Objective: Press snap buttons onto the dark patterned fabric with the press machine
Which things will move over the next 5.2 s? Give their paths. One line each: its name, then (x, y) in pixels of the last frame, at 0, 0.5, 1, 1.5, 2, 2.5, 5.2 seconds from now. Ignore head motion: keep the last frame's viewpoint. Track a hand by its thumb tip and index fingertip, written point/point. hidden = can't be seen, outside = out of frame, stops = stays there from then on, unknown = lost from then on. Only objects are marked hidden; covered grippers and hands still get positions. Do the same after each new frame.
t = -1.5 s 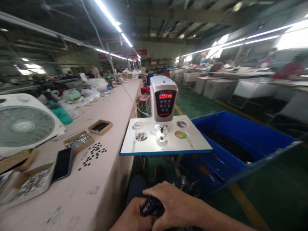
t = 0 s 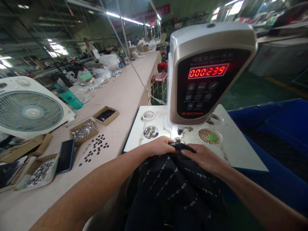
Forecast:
dark patterned fabric piece: (179, 180) (178, 166) (183, 165) (182, 167) (181, 165) (179, 163) hidden
left hand: (177, 152)/(176, 153) (177, 141)/(175, 141) (177, 138)/(176, 138) (178, 139)/(175, 139) stops
right hand: (181, 150)/(180, 153) (180, 137)/(181, 140) (180, 134)/(180, 137) (180, 135)/(180, 137) (180, 134)/(182, 137) (179, 134)/(179, 137) unknown

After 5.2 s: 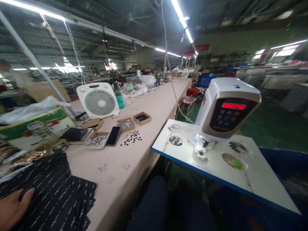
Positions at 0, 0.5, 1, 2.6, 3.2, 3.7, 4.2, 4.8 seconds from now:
dark patterned fabric piece: (46, 196) outside outside outside (162, 202) (150, 197) (140, 194) outside
small black snap button: hidden hidden hidden hidden hidden hidden (130, 142) (168, 228)

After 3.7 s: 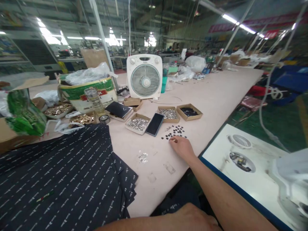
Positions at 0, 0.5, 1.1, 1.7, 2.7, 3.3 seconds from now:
dark patterned fabric piece: (194, 225) (177, 207) outside outside outside outside
small black snap button: hidden (178, 142) outside outside hidden hidden
right hand: (172, 141)/(170, 141) (175, 142)/(173, 145) outside outside outside outside

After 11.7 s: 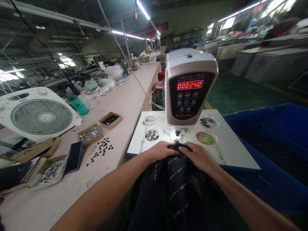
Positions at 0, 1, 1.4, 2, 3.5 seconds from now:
dark patterned fabric piece: (179, 183) (184, 167) (182, 167) (184, 166) (187, 167)
left hand: (179, 155)/(178, 154) (178, 140)/(174, 141) (177, 140)/(174, 141) (176, 140)/(173, 141) (172, 138)/(172, 137)
right hand: (180, 147)/(181, 152) (179, 135)/(181, 139) (178, 136)/(177, 137) (180, 138)/(178, 139) (180, 137)/(179, 134)

